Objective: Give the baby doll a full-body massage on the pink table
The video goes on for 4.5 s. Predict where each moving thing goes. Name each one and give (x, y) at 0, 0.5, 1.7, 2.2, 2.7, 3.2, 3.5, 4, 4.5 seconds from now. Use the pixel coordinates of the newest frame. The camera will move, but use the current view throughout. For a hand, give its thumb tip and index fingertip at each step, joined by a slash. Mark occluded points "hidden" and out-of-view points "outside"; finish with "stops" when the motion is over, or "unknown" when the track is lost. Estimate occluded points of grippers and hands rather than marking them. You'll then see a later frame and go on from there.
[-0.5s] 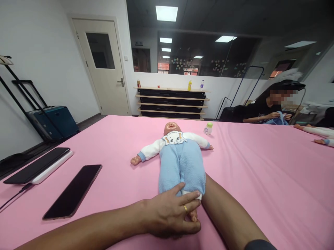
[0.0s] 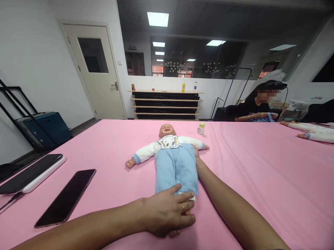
left hand: (181, 230)/(192, 218) (161, 170)/(173, 156) (183, 195)/(180, 198) (178, 194)/(182, 187) (171, 201)/(171, 170) (163, 204)/(172, 173) (173, 184)/(173, 163) (180, 161)/(180, 151) (179, 163)/(179, 151)

